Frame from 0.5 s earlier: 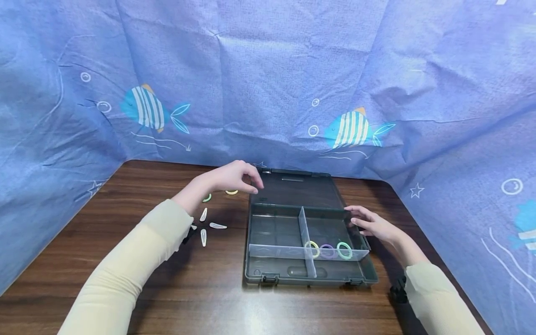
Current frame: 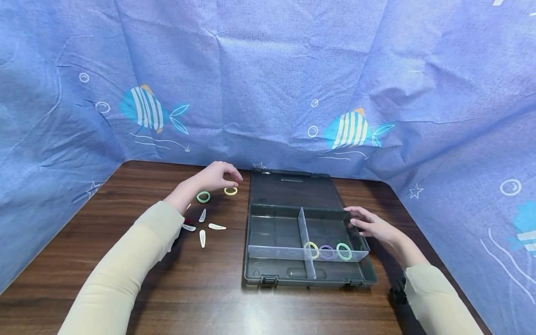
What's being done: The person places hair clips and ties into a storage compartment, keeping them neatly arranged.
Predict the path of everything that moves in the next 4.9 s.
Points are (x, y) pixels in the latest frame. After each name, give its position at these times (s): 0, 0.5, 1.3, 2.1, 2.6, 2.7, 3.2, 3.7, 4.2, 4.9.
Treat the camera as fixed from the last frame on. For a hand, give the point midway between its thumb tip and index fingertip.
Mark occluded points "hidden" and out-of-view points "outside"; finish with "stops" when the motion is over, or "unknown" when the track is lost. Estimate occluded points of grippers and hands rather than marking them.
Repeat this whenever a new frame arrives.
yellow hair tie: (230, 191) (230, 191) (231, 190) (233, 192) (237, 186) (238, 185) (245, 180) (256, 177) (272, 176) (310, 188)
left hand: (239, 184) (230, 184) (226, 191) (226, 195) (230, 189) (231, 188) (238, 183) (247, 179) (265, 180) (302, 192)

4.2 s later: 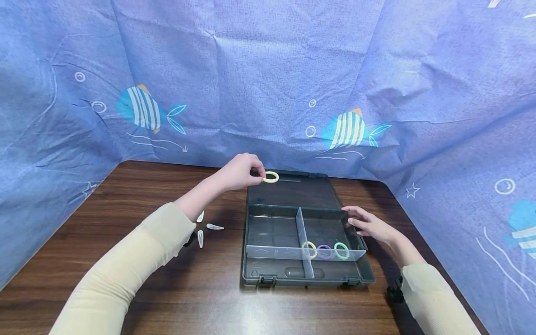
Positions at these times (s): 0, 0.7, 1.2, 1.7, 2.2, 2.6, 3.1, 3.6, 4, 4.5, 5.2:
yellow hair tie: (271, 177) (308, 188) (327, 201) (340, 216) (340, 224) (340, 233) (338, 235) stops
left hand: (263, 180) (300, 192) (320, 204) (333, 219) (333, 227) (334, 235) (333, 237) (336, 236) (339, 229) (333, 226) (310, 230)

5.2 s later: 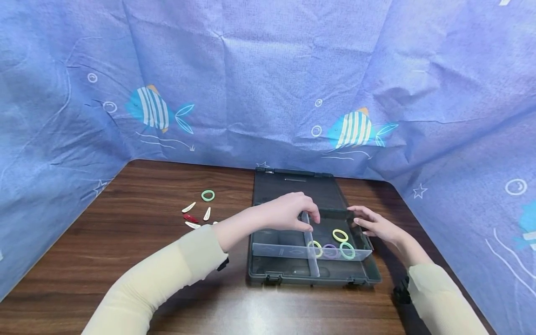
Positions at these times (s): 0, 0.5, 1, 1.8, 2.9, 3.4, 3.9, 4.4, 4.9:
green hair tie: (208, 195) (208, 195) (208, 195) (208, 195) (209, 196) (208, 197) (205, 199) (208, 194) (218, 190)
left hand: (316, 229) (294, 221) (265, 206) (223, 185) (205, 192) (202, 197) (201, 196) (203, 191) (213, 186)

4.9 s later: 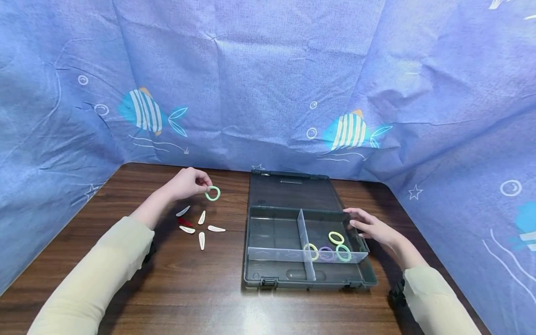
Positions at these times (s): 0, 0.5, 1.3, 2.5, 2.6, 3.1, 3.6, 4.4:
green hair tie: (213, 194) (224, 191) (250, 187) (309, 196) (315, 197) (330, 210) (328, 225) (325, 239)
left hand: (207, 189) (220, 186) (248, 181) (307, 190) (312, 191) (329, 203) (329, 219) (327, 234)

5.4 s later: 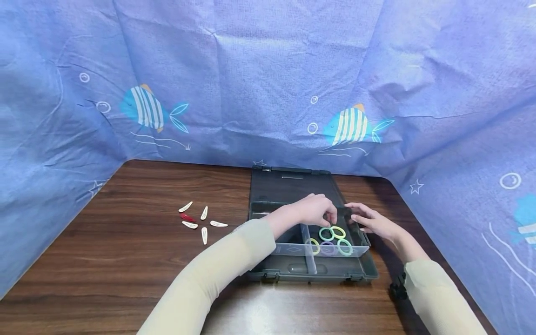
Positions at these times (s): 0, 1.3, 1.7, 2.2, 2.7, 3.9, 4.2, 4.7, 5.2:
left hand: (333, 227) (335, 232) (337, 223) (321, 219) (288, 222) (216, 224) (210, 232) (206, 237) (204, 240)

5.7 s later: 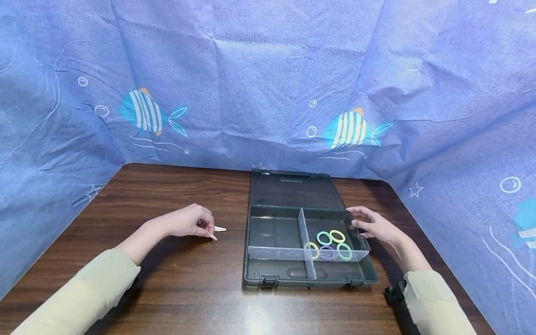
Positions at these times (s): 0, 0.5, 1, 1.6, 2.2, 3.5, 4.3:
white hair clip: (212, 235) (229, 224) (254, 214) (278, 218) (291, 228) (292, 246) (290, 246)
left hand: (208, 237) (227, 225) (252, 215) (277, 219) (291, 230) (290, 248) (284, 236)

